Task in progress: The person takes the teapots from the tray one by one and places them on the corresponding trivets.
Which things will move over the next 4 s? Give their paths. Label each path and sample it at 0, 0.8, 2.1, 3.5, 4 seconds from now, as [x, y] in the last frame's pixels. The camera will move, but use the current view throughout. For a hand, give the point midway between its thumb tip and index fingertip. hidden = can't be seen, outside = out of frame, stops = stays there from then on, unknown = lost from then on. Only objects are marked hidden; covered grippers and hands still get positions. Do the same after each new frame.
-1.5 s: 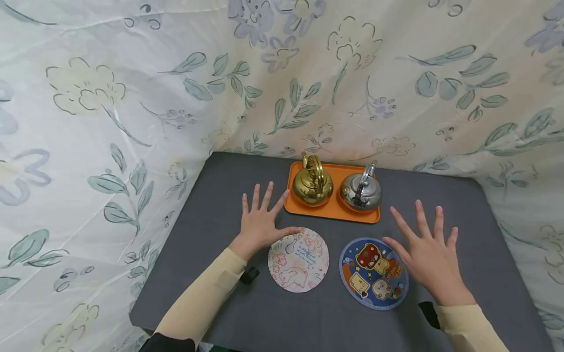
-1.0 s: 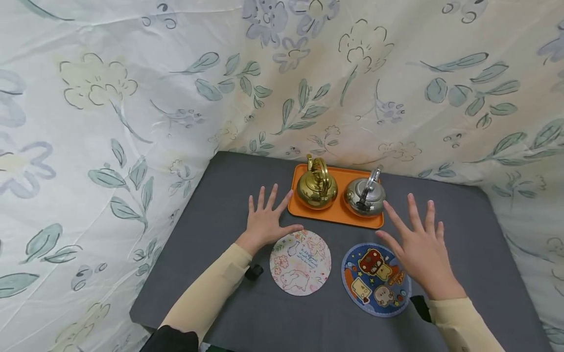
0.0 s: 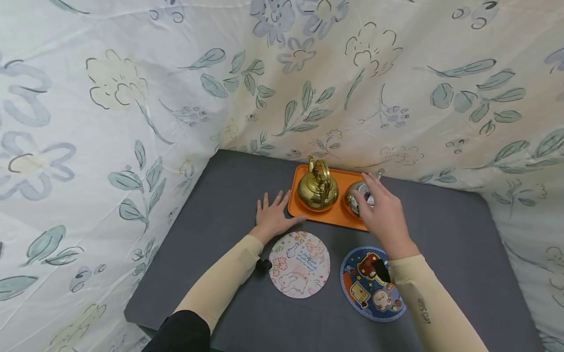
right hand: [361, 183] [335, 173] [324, 177] [327, 183] [330, 180]

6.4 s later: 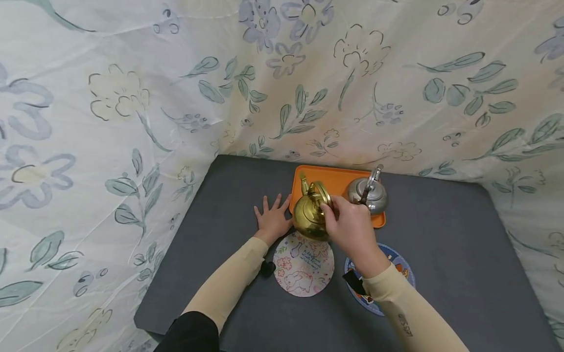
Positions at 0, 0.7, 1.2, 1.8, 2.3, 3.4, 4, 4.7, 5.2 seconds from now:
gold teapot: [312, 214] [304, 232] [302, 237] [300, 247] [298, 254] [298, 257] stops
right hand: [327, 207] [314, 226] [314, 230] [310, 242] [307, 251] [307, 255] [305, 260] [332, 228] [350, 211]

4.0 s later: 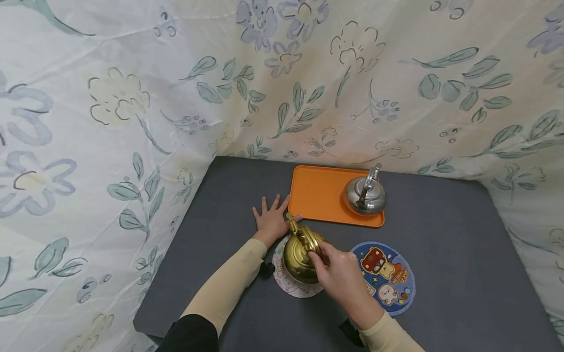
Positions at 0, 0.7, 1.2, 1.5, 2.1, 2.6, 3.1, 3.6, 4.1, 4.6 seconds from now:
right hand: [313, 252] [338, 218] [355, 200] [359, 192] [370, 179] [376, 176] [369, 178] [365, 184] [370, 182] [374, 177]

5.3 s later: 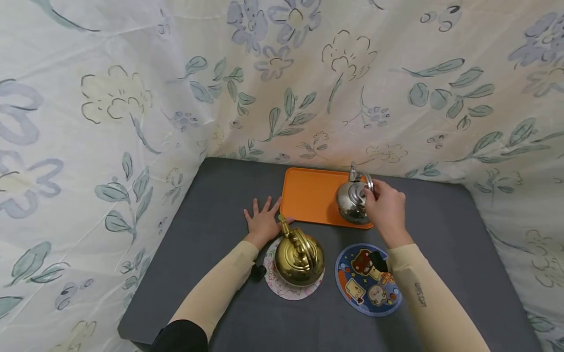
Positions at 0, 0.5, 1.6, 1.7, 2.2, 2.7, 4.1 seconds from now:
silver teapot: [355, 200] [356, 207] [361, 226] [362, 227] [367, 242] [368, 256] [375, 266]
right hand: [371, 184] [373, 192] [379, 215] [379, 217] [384, 233] [387, 247] [395, 258]

